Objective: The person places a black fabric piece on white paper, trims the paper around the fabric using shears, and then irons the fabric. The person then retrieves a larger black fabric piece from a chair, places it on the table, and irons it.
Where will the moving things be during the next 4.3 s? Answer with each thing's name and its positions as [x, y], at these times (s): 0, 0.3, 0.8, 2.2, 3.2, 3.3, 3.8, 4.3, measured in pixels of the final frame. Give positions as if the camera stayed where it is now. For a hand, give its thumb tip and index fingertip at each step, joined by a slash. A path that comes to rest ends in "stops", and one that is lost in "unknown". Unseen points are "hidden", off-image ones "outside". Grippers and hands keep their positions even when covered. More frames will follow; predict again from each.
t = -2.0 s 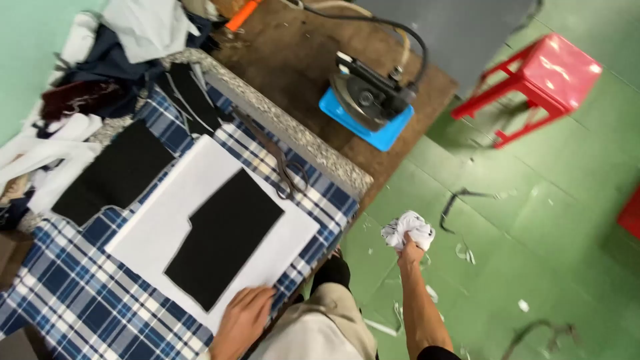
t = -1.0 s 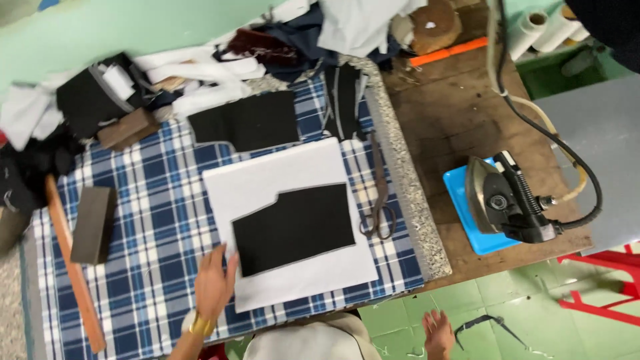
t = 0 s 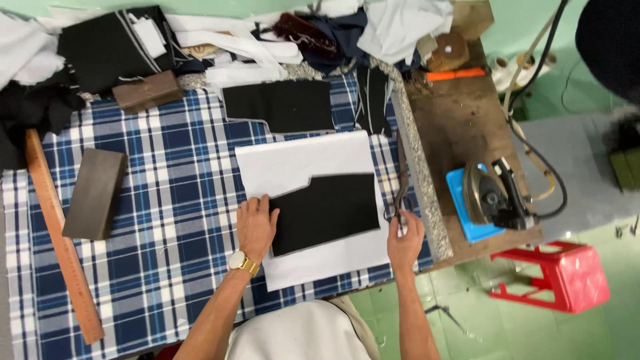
black fabric piece with grey stitched edge: [323, 212] [324, 213] [260, 209] [118, 222] stops
large white paper sheet: [314, 208] [314, 208] [314, 208] [320, 206] [310, 140] [299, 82] [280, 136] [303, 169]
large tailor's shears: [402, 186] [405, 168] [405, 160] stops
left hand: [278, 209]/[267, 198] [277, 205]/[274, 197] [204, 220]/[207, 218] [299, 160]/[301, 139] [191, 90]/[212, 83] [129, 78]/[153, 69] [167, 188]/[210, 166] [247, 224]/[263, 221]
right hand: [396, 219]/[400, 213] [401, 181]/[407, 173] [362, 140]/[360, 132] [351, 148]/[349, 144] [393, 60]/[380, 46] outside [411, 145]/[401, 135] [369, 175]/[364, 174]

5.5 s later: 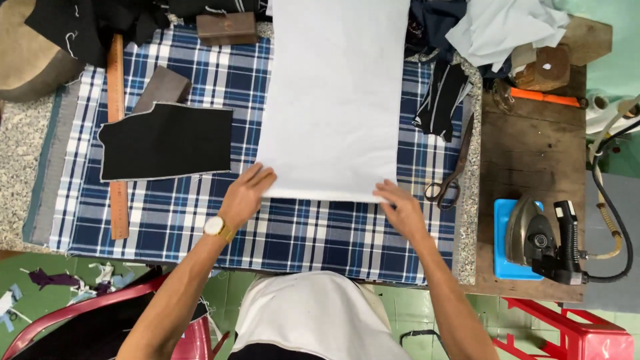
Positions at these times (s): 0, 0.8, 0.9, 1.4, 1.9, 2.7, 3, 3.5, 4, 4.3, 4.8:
large white paper sheet: [333, 95] [329, 118] stops
left hand: [259, 186]/[276, 177] [295, 188]/[289, 164] [296, 189]/[290, 163] [295, 196]/[290, 170] [295, 198]/[291, 170] [311, 205]/[306, 174] [314, 182]/[304, 153] [303, 166]/[288, 137] [295, 192]/[284, 165] [295, 212]/[288, 187] [126, 168]/[99, 175]
right hand: [381, 201]/[371, 193] [376, 192]/[381, 178] [381, 202]/[384, 192] [380, 232]/[380, 230] [381, 235]/[383, 236] [353, 185]/[375, 163] [359, 171]/[376, 149] [352, 157]/[367, 133] [351, 178]/[366, 154] [344, 199]/[355, 177] [324, 194]/[323, 187]

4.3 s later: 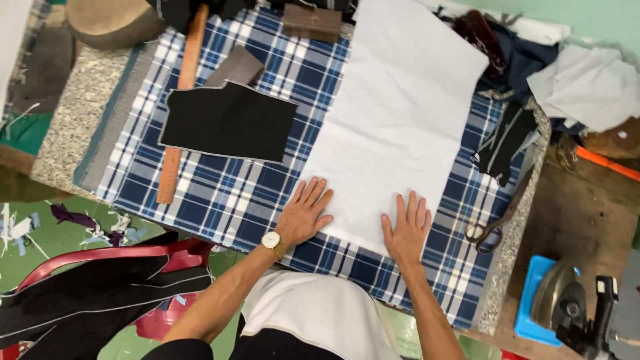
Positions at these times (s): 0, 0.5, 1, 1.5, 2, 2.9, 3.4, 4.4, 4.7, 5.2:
black fabric piece with grey stitched edge: [229, 123] [229, 123] [229, 121] [329, 126] [372, 192] [368, 204] stops
large tailor's shears: [503, 216] [503, 216] [503, 216] [503, 216] [503, 216] [503, 216] [503, 216] [506, 215] [506, 216] [446, 305]
left hand: [334, 218]/[332, 191] [181, 135]/[154, 136] [171, 134]/[165, 137] [269, 121]/[259, 117] [319, 196]/[311, 186] [309, 208]/[304, 211] [309, 210]/[302, 213] [301, 209]/[298, 204] [335, 212]/[334, 189] [350, 215]/[357, 190]
right hand: [383, 217]/[399, 197] [368, 208]/[367, 200] [268, 153]/[283, 162] [399, 144]/[408, 149] [408, 229]/[411, 230] [409, 239]/[411, 242] [407, 242]/[413, 243] [475, 234]/[483, 228] [483, 236]/[497, 228] [440, 332]/[419, 340]

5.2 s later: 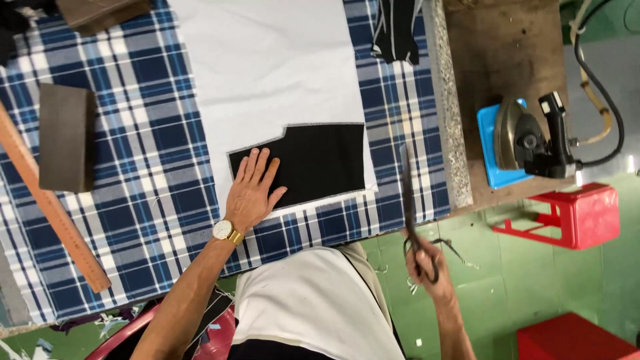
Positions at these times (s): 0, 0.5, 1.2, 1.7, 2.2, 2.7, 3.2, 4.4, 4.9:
large tailor's shears: [411, 222] [389, 255] [386, 244] [378, 234] [376, 220] [371, 205] [369, 192] [433, 210] [476, 194]
left hand: [287, 187]/[278, 159] [303, 184]/[296, 154] [340, 173]/[337, 142] [296, 190]/[292, 177] [295, 189]/[291, 175] [296, 189]/[291, 174] [295, 190]/[290, 175] [364, 197]/[362, 177] [448, 225]/[447, 221]
right hand: [419, 248]/[408, 261] [403, 290]/[388, 274] [390, 279]/[387, 261] [378, 266]/[376, 251] [371, 250]/[369, 240] [363, 231]/[362, 230] [358, 214]/[356, 217] [421, 238]/[410, 230] [472, 230]/[463, 212]

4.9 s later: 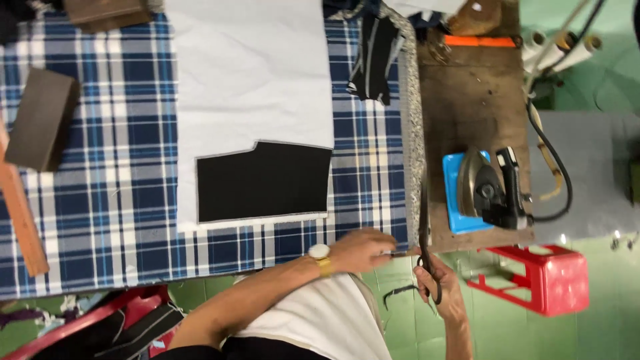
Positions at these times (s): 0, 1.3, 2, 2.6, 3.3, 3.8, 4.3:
large tailor's shears: [424, 232] [375, 148] [373, 148] [360, 146] [344, 143] [331, 141] [321, 137]
left hand: [393, 258]/[394, 254] [280, 222]/[271, 209] stops
right hand: [416, 267]/[413, 249] [394, 163]/[389, 152] [392, 163]/[388, 153] [379, 158]/[377, 148] [364, 155]/[364, 148] [350, 153]/[352, 146] [341, 149]/[343, 141]

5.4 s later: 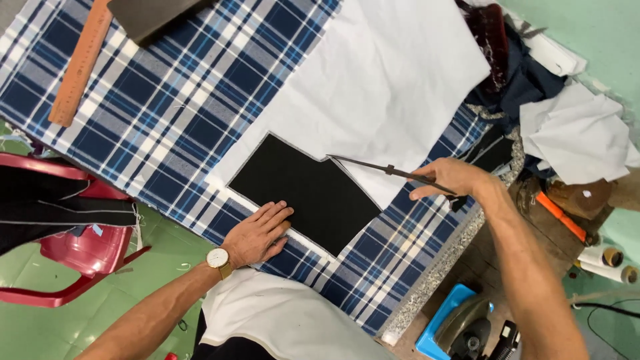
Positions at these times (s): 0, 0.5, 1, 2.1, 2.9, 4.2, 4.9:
large white paper sheet: [375, 102] [375, 102] [375, 102] [375, 102] [375, 102] [416, 76] [472, 17]
large tailor's shears: [391, 170] [389, 146] [389, 150] [363, 181] [330, 162] [396, 294] [371, 286]
left hand: [289, 239]/[290, 223] [290, 237]/[292, 222] [289, 238]/[291, 223] [287, 239]/[289, 224] [287, 239]/[289, 224] [390, 56]/[387, 50] [250, 167]/[250, 160]
right hand: [411, 200]/[412, 179] [417, 172]/[418, 145] [415, 176]/[418, 151] [372, 209]/[378, 198] [340, 189]/[349, 182] [383, 316]/[377, 303] [356, 314]/[358, 295]

